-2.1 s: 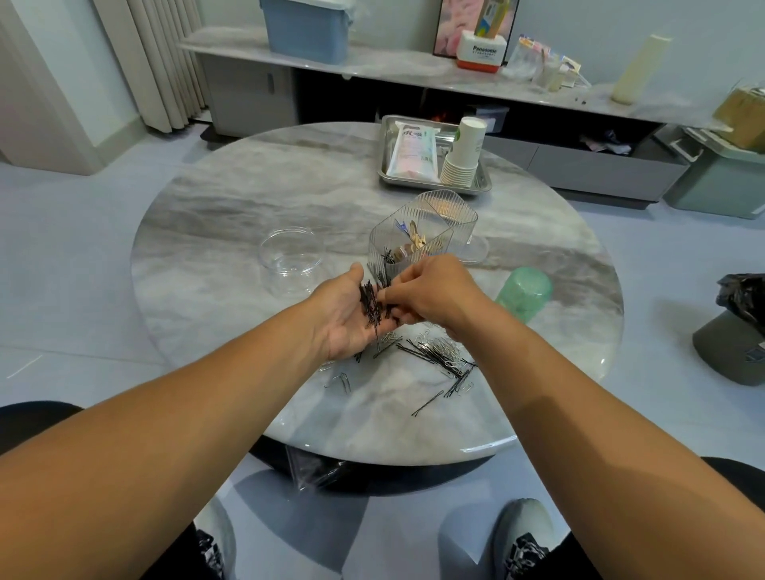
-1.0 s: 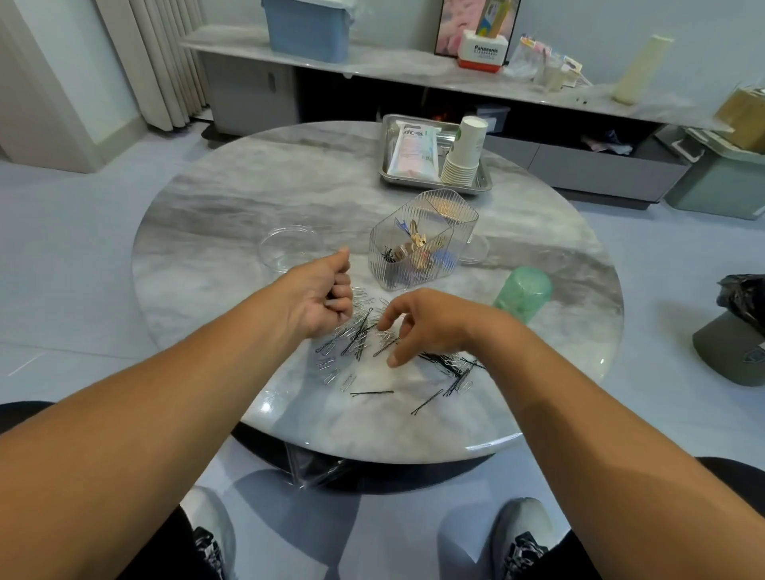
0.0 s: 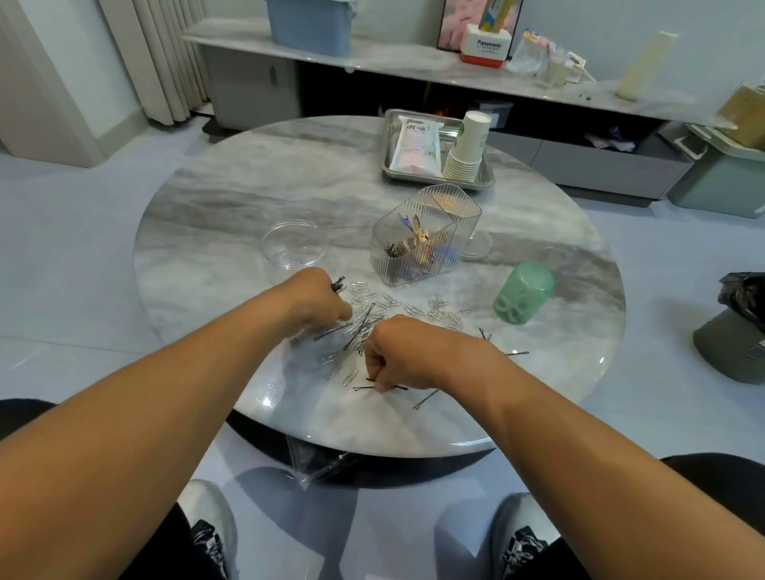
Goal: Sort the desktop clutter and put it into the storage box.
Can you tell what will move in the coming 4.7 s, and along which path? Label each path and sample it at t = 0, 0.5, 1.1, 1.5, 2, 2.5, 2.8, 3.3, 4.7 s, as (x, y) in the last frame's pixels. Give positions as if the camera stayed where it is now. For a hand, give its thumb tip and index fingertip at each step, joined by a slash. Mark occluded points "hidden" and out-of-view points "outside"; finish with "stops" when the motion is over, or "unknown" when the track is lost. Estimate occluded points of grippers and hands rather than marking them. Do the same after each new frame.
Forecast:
bunch of black bobby pins: (337, 286) (335, 282) (361, 277) (366, 231) (390, 231) (391, 250) stops
left hand: (339, 312)/(326, 311) (365, 271)/(354, 273) (363, 231)/(395, 265) (340, 180)/(388, 217) (361, 166)/(414, 212) (343, 164)/(366, 210) (372, 271)/(374, 266) (368, 329)/(363, 328) (368, 345)/(367, 336)
right hand: (388, 380)/(382, 378) (396, 355)/(408, 353) (397, 256)/(404, 264) (415, 199)/(419, 208) (409, 223)/(406, 237) (450, 233)/(445, 240) (491, 323)/(491, 311) (482, 344)/(486, 338) (486, 360)/(496, 352)

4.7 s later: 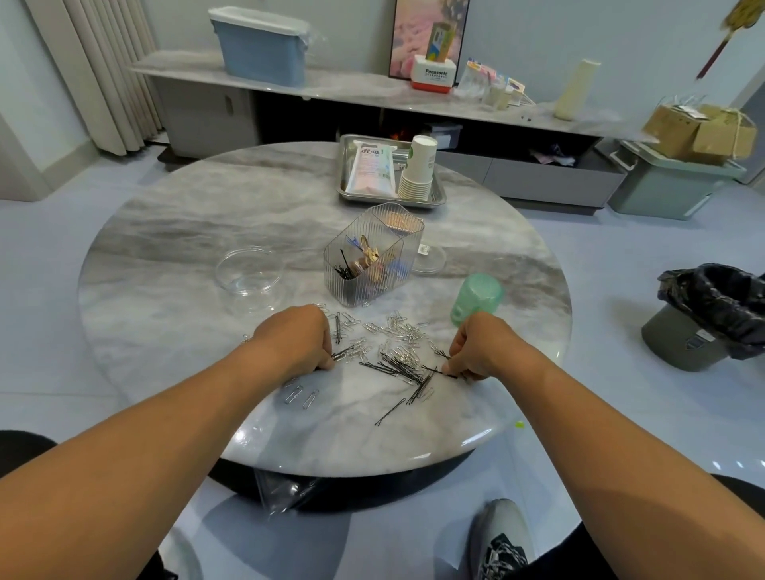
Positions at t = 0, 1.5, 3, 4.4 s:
left hand: (328, 365)/(326, 357) (355, 334)/(368, 323) (379, 324)/(389, 323) (362, 298)/(383, 328)
right hand: (443, 370)/(453, 362) (464, 348)/(462, 355) (390, 325)/(394, 326) (448, 347)/(441, 347)

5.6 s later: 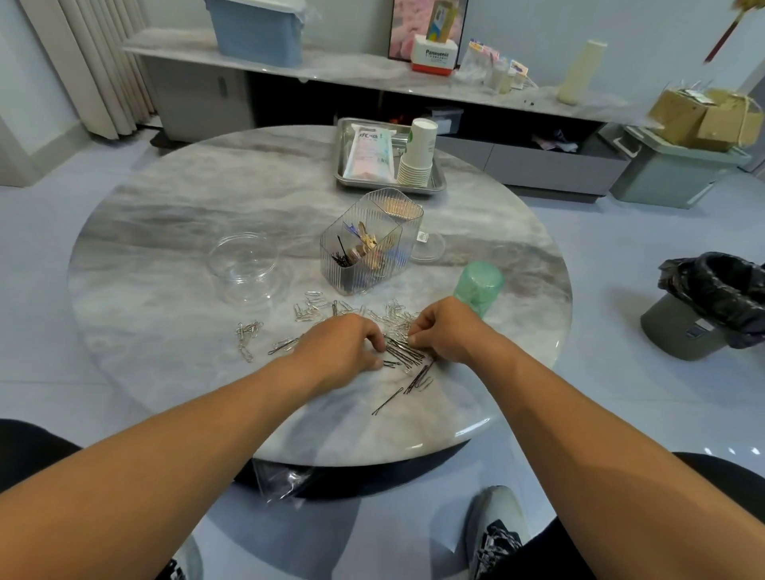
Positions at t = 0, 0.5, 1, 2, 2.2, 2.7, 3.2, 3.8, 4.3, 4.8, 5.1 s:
bunch of black bobby pins: (403, 352) (397, 350) (404, 341) (371, 311) (362, 317) (341, 312) (359, 331) (359, 302) (353, 326) (354, 319) (346, 318)
left hand: (384, 360)/(383, 350) (360, 341)/(349, 351) (363, 322)/(374, 318) (369, 286)/(371, 311) (374, 288)/(365, 311) (349, 293)/(358, 293) (365, 356)/(358, 349) (372, 304)/(365, 318) (363, 320)/(378, 310) (364, 278)/(387, 289) (359, 296)/(367, 304)
right hand: (411, 345)/(412, 342) (404, 362)/(419, 348) (431, 343)/(430, 338) (373, 318)/(377, 320) (371, 317)/(369, 316) (414, 349)/(419, 329) (414, 341)/(416, 340) (446, 308)/(449, 320) (424, 285)/(415, 279) (366, 305)/(359, 301) (442, 334)/(437, 333)

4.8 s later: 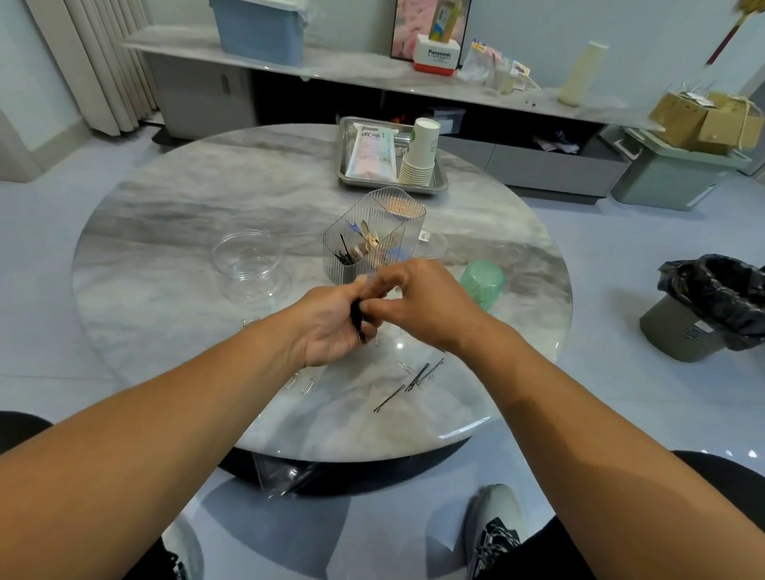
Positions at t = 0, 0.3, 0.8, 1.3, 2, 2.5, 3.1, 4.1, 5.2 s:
bunch of black bobby pins: (357, 317) (349, 316) (391, 365) (380, 349) (366, 322) (366, 330) (336, 328) (343, 315) (289, 315)
left hand: (367, 276)/(390, 287) (361, 294)/(370, 302) (384, 391)/(376, 385) (367, 358)/(357, 364) (382, 315)/(395, 305) (378, 286)/(394, 309) (370, 316)/(357, 317) (329, 265)/(379, 298) (283, 336)/(276, 339)
right hand: (369, 302)/(363, 299) (443, 333)/(439, 331) (449, 342)/(449, 335) (495, 342)/(496, 346) (474, 362)/(479, 365) (388, 313)/(395, 314) (436, 366)/(435, 366) (351, 302)/(358, 316) (372, 312)/(376, 311)

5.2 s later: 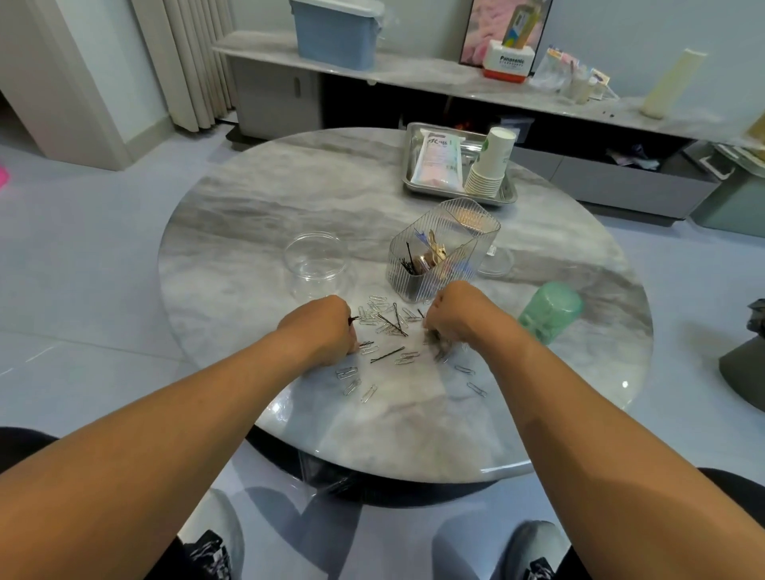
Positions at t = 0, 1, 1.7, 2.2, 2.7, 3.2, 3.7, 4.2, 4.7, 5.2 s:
bunch of black bobby pins: (353, 319) (353, 320) (348, 304) (335, 310) (359, 317) (372, 291) (378, 305) (386, 294) (396, 270) (404, 249)
left hand: (344, 340)/(337, 342) (334, 335)/(332, 337) (352, 251)/(373, 299) (343, 268)/(352, 292) (350, 343)/(348, 339) (388, 301)/(379, 313) (364, 249)/(406, 288) (371, 240)/(429, 275) (393, 239)/(454, 287) (376, 200)/(409, 249)
right hand: (435, 325)/(438, 324) (407, 329)/(408, 329) (373, 305)/(383, 299) (383, 339)/(380, 329) (393, 340)/(395, 345) (394, 303)/(396, 301) (397, 271)/(404, 280) (389, 251)/(397, 232) (402, 261)/(387, 278) (506, 228)/(497, 260)

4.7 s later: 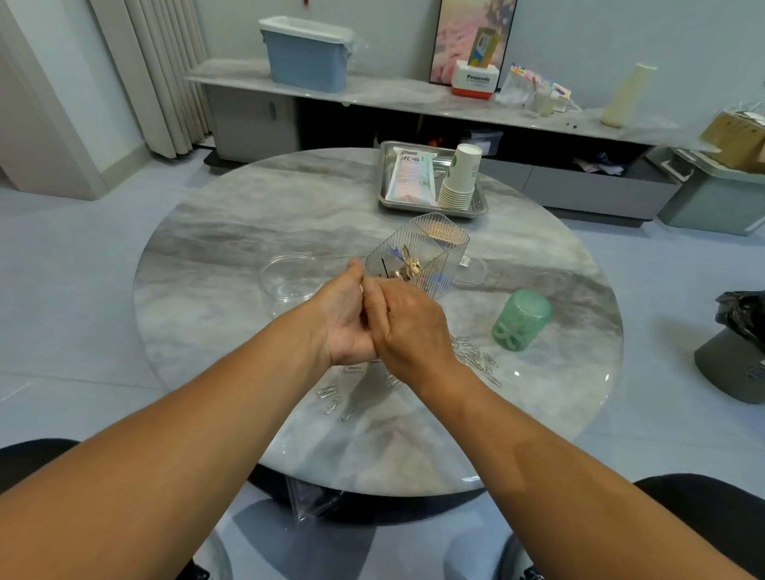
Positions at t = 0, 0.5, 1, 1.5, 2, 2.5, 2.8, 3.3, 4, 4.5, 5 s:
bunch of black bobby pins: (369, 287) (381, 263) (394, 258) stops
pile of silver paper clips: (382, 377) (382, 377) (382, 377) (382, 377) (382, 377) (382, 377) (382, 377) (415, 346) (405, 352) (410, 366) hidden
left hand: (364, 258)/(425, 300) (346, 221)/(382, 266) (359, 196)/(386, 255) (357, 229)/(364, 240) (341, 294)/(341, 283) (329, 286)/(337, 280) (334, 327)/(327, 304) (382, 337)/(384, 308) (394, 329)/(400, 303) (347, 335)/(347, 309) (397, 322)/(393, 298)
right hand: (372, 279)/(361, 295) (472, 241)/(464, 272) (454, 249)/(458, 279) (400, 309)/(398, 309) (376, 346)/(373, 339) (399, 263)/(392, 263) (407, 252)/(403, 258) (468, 340)/(467, 327) (415, 344)/(400, 315) (491, 347)/(477, 331) (414, 352)/(399, 331)

